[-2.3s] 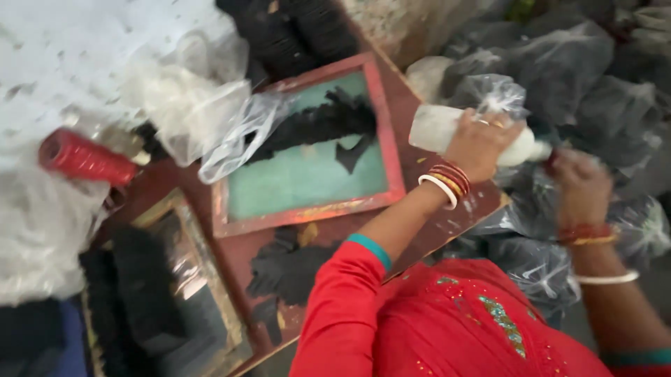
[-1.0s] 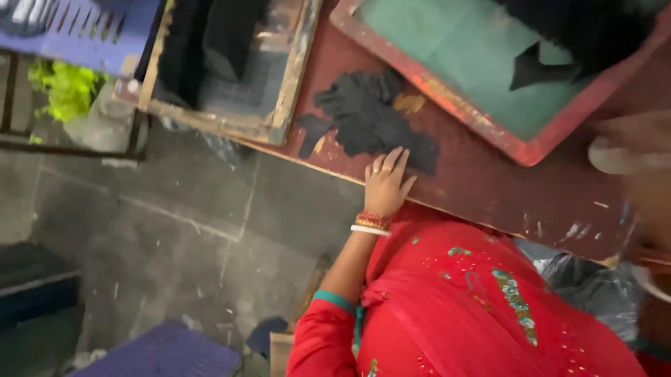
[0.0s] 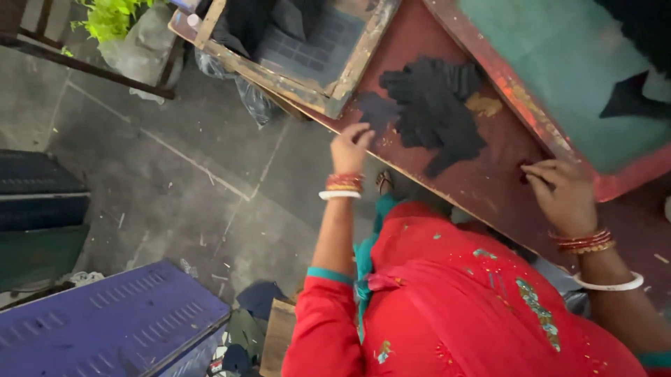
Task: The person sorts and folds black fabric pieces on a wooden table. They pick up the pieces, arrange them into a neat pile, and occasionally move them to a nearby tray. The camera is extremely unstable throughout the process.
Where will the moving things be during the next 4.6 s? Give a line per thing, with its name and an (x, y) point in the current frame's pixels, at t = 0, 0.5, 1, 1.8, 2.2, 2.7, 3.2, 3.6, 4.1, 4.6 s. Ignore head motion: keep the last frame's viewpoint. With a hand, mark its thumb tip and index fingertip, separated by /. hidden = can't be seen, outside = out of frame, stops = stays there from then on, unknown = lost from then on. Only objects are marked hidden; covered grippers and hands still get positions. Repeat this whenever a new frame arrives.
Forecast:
black fabric piece: (459, 147) (458, 156) (426, 133) (368, 111) (368, 111) hidden hidden hidden hidden hidden
black fabric piece: hidden hidden (464, 140) (461, 165) (452, 142) (372, 112) (372, 112) hidden hidden hidden
black fabric piece: hidden hidden hidden hidden hidden (467, 129) (470, 150) (387, 113) (379, 110) (379, 110)
black fabric piece: hidden hidden hidden hidden hidden hidden hidden (478, 151) (474, 152) (432, 133)
left hand: (375, 134)/(370, 126) (450, 177)/(444, 160) (418, 159)/(407, 146) (456, 178)/(456, 152) (432, 165)/(426, 146) (454, 157)/(449, 133) (464, 174)/(461, 155) (398, 139)/(387, 125) (469, 176)/(468, 154) (429, 158)/(420, 144)
right hand: (531, 175)/(527, 169) (468, 165)/(461, 157) (510, 170)/(504, 162) (472, 163)/(465, 154) (517, 166)/(512, 159) (508, 163)/(503, 155) (485, 165)/(476, 157) (521, 166)/(517, 159) (488, 167)/(481, 157) (522, 167)/(518, 160)

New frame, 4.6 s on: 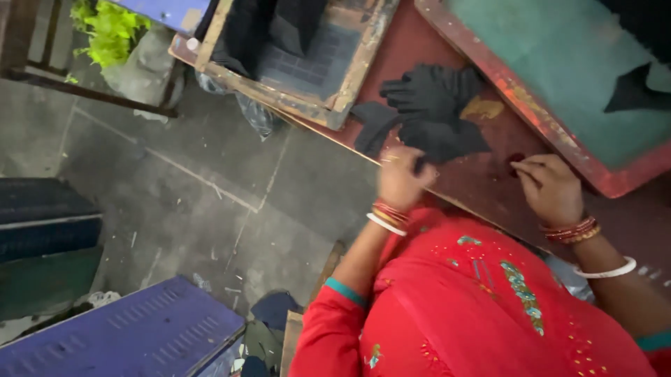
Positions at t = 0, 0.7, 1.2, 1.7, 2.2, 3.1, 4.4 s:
black fabric piece: (428, 142) (371, 125) hidden hidden hidden hidden hidden
black fabric piece: hidden (474, 155) (370, 122) (370, 122) hidden hidden hidden
black fabric piece: hidden hidden (464, 153) (468, 147) (373, 118) (365, 120) hidden
black fabric piece: hidden hidden hidden hidden hidden (455, 154) (362, 118)
left hand: (426, 167)/(416, 154) (460, 180)/(461, 161) (463, 175)/(458, 147) (458, 173)/(455, 144) (377, 141)/(361, 114) (446, 176)/(442, 157) (426, 167)/(418, 153)
right hand: (518, 173)/(513, 165) (484, 174)/(476, 166) (480, 154)/(474, 148) (506, 163)/(497, 156) (523, 160)/(520, 155) (470, 180)/(460, 172) (488, 181)/(482, 173)

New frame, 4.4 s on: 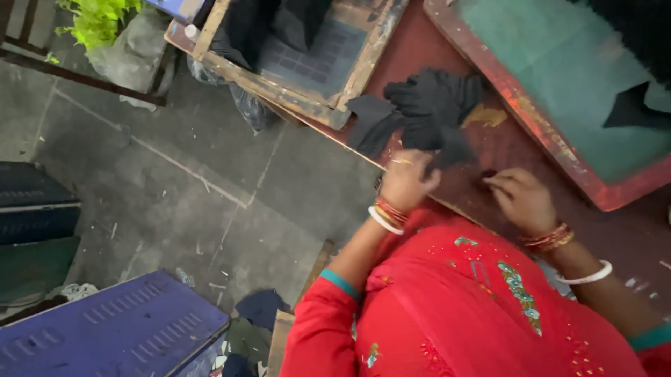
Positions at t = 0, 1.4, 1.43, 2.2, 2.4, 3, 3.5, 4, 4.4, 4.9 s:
black fabric piece: (451, 151) (370, 112) (370, 112) hidden hidden hidden hidden hidden hidden hidden
black fabric piece: hidden (425, 133) (407, 122) (368, 115) (368, 115) hidden hidden hidden hidden hidden
black fabric piece: hidden (468, 159) (468, 159) (463, 164) (472, 157) (367, 113) (367, 113) (367, 113) hidden hidden
black fabric piece: hidden hidden hidden hidden hidden (476, 159) (475, 162) (475, 168) (383, 116) (361, 108)
pile of black fabric pieces: (433, 103) (433, 103) (433, 103) (433, 103) (433, 103) (433, 103) (433, 103) (433, 103) (433, 103) (448, 102)
left hand: (432, 170)/(424, 155) (421, 153)/(412, 140) (409, 144)/(399, 134) (452, 182)/(450, 167) (447, 177)/(443, 161) (446, 170)/(442, 146) (455, 172)/(452, 158) (442, 177)/(434, 162) (372, 139)/(370, 138) (447, 95)/(428, 64)
right hand: (493, 187)/(487, 179) (506, 182)/(500, 175) (509, 181)/(504, 174) (477, 174)/(468, 166) (488, 190)/(478, 182) (500, 179)/(494, 171) (485, 181)/(479, 174) (508, 179)/(503, 170) (527, 167)/(524, 163) (528, 170)/(524, 165)

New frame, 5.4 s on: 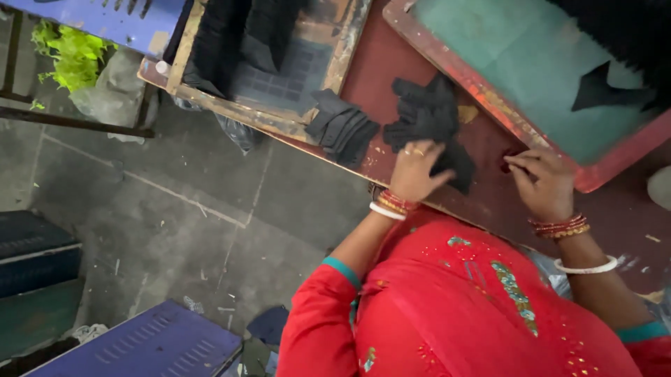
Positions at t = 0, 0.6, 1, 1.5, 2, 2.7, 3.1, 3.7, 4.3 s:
black fabric piece: (456, 165) (447, 176) (416, 151) (342, 122) (342, 122) hidden hidden hidden hidden
black fabric piece: hidden hidden (451, 175) (448, 171) (451, 167) (339, 113) (344, 118) hidden hidden
black fabric piece: hidden hidden hidden hidden hidden (447, 170) (442, 178) (379, 127) (338, 122)
left hand: (448, 171)/(440, 145) (444, 189)/(439, 172) (414, 169)/(401, 158) (435, 187)/(429, 167) (436, 187)/(428, 173) (362, 135)/(333, 119) (441, 188)/(437, 170) (378, 149)/(364, 137) (442, 185)/(437, 161)
right hand: (512, 166)/(508, 160) (462, 182)/(452, 173) (500, 185)/(495, 177) (482, 179)/(476, 172) (470, 194)/(458, 187) (489, 169)/(484, 161) (454, 178)/(447, 171) (484, 178)/(477, 172) (483, 175)/(477, 168)

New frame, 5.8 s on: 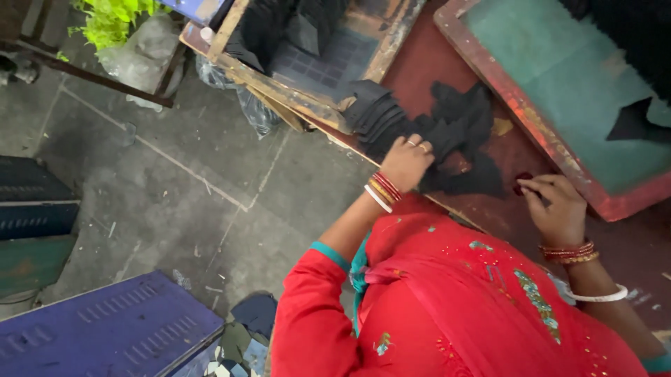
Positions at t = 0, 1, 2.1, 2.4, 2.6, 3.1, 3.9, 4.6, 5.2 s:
black fabric piece: (440, 141) (465, 170) (371, 106) (365, 109) (365, 109) hidden hidden hidden hidden
black fabric piece: hidden hidden (471, 174) (470, 173) (466, 178) (423, 123) (364, 102) (364, 102) hidden
black fabric piece: hidden hidden hidden hidden hidden hidden (433, 106) (469, 169) (466, 168)
left hand: (423, 165)/(426, 162) (441, 169)/(444, 159) (374, 125)/(361, 112) (449, 180)/(443, 153) (460, 194)/(460, 178) (417, 160)/(412, 154) (415, 132)/(417, 101) (449, 166)/(465, 140) (446, 185)/(447, 169)
right hand: (527, 189)/(525, 183) (525, 192)/(523, 185) (505, 193)/(501, 184) (504, 188)/(500, 180) (482, 190)/(475, 180) (507, 203)/(503, 196) (516, 186)/(515, 178) (522, 183)/(520, 175) (508, 182)/(506, 174)

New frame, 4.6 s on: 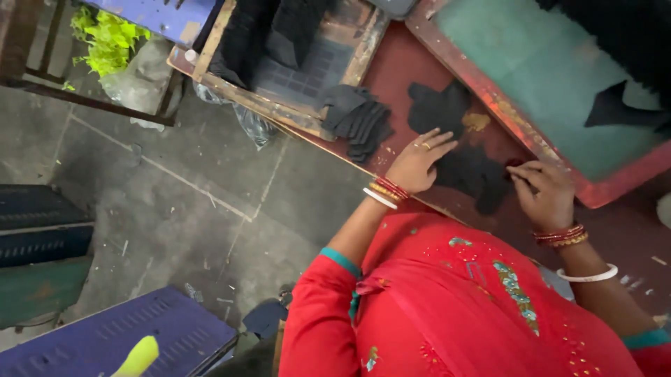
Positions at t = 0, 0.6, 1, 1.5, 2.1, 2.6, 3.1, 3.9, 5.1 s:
black fabric piece: (461, 165) (459, 164) (452, 168) (371, 118) (359, 113) hidden hidden hidden hidden
black fabric piece: hidden hidden hidden (457, 182) (450, 177) (392, 127) (372, 115) (358, 104) (358, 104)
black fabric piece: (486, 186) (486, 186) (486, 186) (486, 186) (486, 186) (486, 186) (486, 186) (474, 186) (449, 187)
left hand: (439, 165)/(454, 138) (440, 183)/(439, 168) (442, 184)/(441, 168) (379, 151)/(368, 140) (443, 182)/(442, 167) (393, 159)/(383, 145) (368, 138)/(354, 121) (471, 161)/(459, 135) (438, 172)/(429, 164)
right hand: (514, 176)/(511, 169) (500, 177)/(497, 169) (468, 176)/(461, 169) (516, 181)/(513, 175) (458, 171)/(452, 164) (499, 187)/(495, 179) (493, 185)/(488, 177) (514, 191)/(509, 183) (474, 178)/(470, 170)

